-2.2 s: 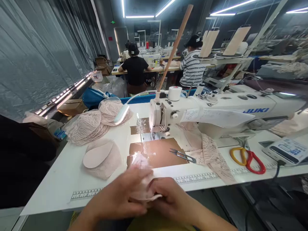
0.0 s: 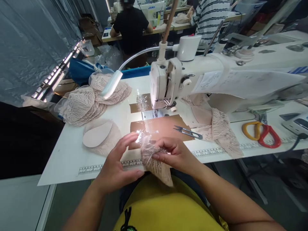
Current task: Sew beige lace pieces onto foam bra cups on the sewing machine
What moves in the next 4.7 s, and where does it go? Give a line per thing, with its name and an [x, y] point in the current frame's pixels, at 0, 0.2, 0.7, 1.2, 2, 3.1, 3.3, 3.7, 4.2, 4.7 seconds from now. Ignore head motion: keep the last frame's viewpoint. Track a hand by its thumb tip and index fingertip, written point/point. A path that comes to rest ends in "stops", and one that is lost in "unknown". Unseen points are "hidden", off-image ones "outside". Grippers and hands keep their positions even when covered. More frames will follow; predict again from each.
beige lace bra cup with foam pad: [154, 159] [149, 162] [151, 163] [155, 163] [141, 122] [141, 118] [141, 118] [140, 119] [144, 138] [146, 138]
left hand: [141, 170]/[140, 145] [149, 165]/[150, 153] [149, 153]/[149, 157] [152, 150]/[150, 155] [155, 127]/[155, 130] [155, 121]/[157, 116] [155, 120]/[156, 116] [149, 123]/[154, 117] [148, 122]/[149, 117] [135, 108]/[130, 109]
right hand: [154, 154]/[157, 153] [151, 157]/[152, 160] [151, 147]/[157, 152] [153, 146]/[155, 150] [168, 122]/[163, 126] [166, 125]/[158, 123] [166, 125]/[158, 123] [165, 122]/[156, 120] [164, 128]/[158, 130] [167, 128]/[161, 131]

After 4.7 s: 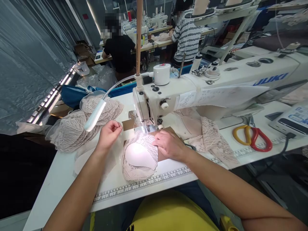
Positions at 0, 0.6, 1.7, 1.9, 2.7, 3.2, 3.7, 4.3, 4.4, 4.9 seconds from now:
beige lace bra cup with foam pad: [140, 157] [146, 160] [132, 147] [132, 148] [131, 149] [132, 148] [132, 148] [132, 148] [132, 148] [131, 139]
left hand: [125, 128]/[120, 129] [148, 146]/[151, 137] [149, 149]/[147, 151] [147, 147]/[144, 152] [144, 148]/[143, 152] [147, 154]/[153, 151] [146, 152]/[152, 150] [141, 151]/[151, 143] [141, 151]/[151, 143] [139, 143]/[149, 134]
right hand: [160, 144]/[155, 147] [160, 141]/[154, 142] [162, 141]/[156, 143] [163, 146]/[158, 146] [159, 152]/[153, 151] [161, 154]/[155, 153] [161, 151]/[154, 149] [161, 150]/[156, 150] [160, 149]/[157, 150] [158, 144]/[156, 144]

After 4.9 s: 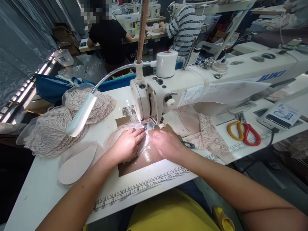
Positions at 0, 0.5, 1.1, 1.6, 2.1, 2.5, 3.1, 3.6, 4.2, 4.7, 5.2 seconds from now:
beige lace bra cup with foam pad: [126, 139] [123, 132] [122, 130] [133, 148] [131, 149] [134, 153] [133, 153] [133, 148] [130, 137] [129, 134] [128, 132]
left hand: [136, 143]/[146, 133] [140, 138]/[146, 133] [137, 133]/[144, 128] [139, 136]/[142, 134] [145, 137]/[146, 133] [143, 140]/[143, 139] [143, 143]/[145, 139] [140, 141]/[146, 133] [141, 138]/[146, 132] [143, 138]/[146, 131] [145, 144]/[147, 135]
right hand: [156, 143]/[153, 143] [155, 138]/[149, 137] [153, 135]/[147, 133] [152, 138]/[147, 138] [152, 139]/[147, 138] [152, 138]/[147, 138] [152, 139]/[148, 139] [152, 136]/[147, 135] [151, 136]/[147, 135] stops

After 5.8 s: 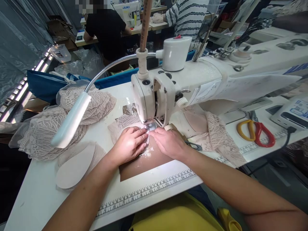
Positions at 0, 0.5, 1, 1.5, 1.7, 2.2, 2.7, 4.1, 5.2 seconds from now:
beige lace bra cup with foam pad: [127, 131] [126, 130] [125, 132] [124, 132] [123, 132] [122, 132] [122, 130] [109, 129] [109, 129]
beige lace bra cup with foam pad: [78, 165] [78, 165] [78, 165] [78, 165] [78, 165] [78, 165] [78, 165] [72, 179] [146, 160]
left hand: [147, 144]/[150, 135] [147, 144]/[151, 136] [149, 141]/[150, 133] [148, 144]/[150, 138] [148, 142]/[150, 137] [148, 146]/[150, 140] [144, 137]/[148, 132] [59, 184]/[57, 186] [139, 134]/[139, 138]
right hand: [156, 138]/[150, 135] [156, 140]/[151, 139] [157, 137]/[151, 135] [156, 139]/[150, 138] [156, 139]/[150, 138] [156, 139]/[150, 138] [156, 138]/[149, 135] [157, 138]/[150, 138] [154, 149]/[160, 153]

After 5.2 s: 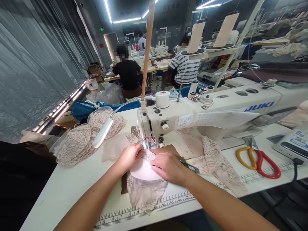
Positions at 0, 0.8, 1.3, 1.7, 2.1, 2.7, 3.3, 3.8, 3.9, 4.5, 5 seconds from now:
beige lace bra cup with foam pad: [146, 176] [148, 178] [148, 176] [147, 174] [146, 172] [140, 167] [139, 164] [138, 160] stops
left hand: [142, 151]/[142, 155] [148, 163]/[151, 158] [148, 166]/[151, 155] [148, 166]/[150, 151] [146, 166]/[150, 150] [146, 161]/[150, 155] [144, 157]/[147, 152] [131, 154]/[125, 154] [129, 158]/[121, 163] [141, 158]/[139, 158] [141, 160]/[138, 160]
right hand: [154, 166]/[159, 171] [154, 161]/[152, 159] [154, 160]/[151, 154] [154, 160]/[154, 157] [154, 159]/[155, 158] [158, 157]/[154, 158] [158, 156]/[154, 157] [153, 162]/[153, 165] [151, 168]/[153, 168] stops

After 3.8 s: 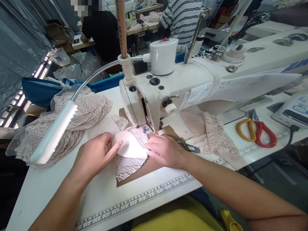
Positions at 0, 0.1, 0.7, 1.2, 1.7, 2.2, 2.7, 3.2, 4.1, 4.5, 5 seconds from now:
beige lace bra cup with foam pad: [131, 150] [131, 151] [130, 148] [132, 148] [130, 150] [131, 151] [131, 151] [131, 147] [130, 144] [130, 145] [122, 163]
left hand: [121, 144]/[114, 145] [119, 149]/[111, 156] [134, 148]/[132, 145] [134, 149]/[131, 148] [139, 146]/[144, 144] [137, 148]/[148, 142] [138, 146]/[146, 137] [139, 144]/[147, 137] [137, 139]/[138, 128] [137, 139]/[138, 129] [132, 172]/[137, 161]
right hand: [149, 150]/[149, 151] [148, 155]/[149, 155] [147, 159]/[146, 154] [147, 157]/[148, 154] [146, 157]/[149, 154] [152, 142]/[146, 141] [153, 140]/[147, 139] [152, 140]/[147, 139] [152, 140]/[145, 138] [151, 141]/[145, 139] [149, 142]/[144, 140]

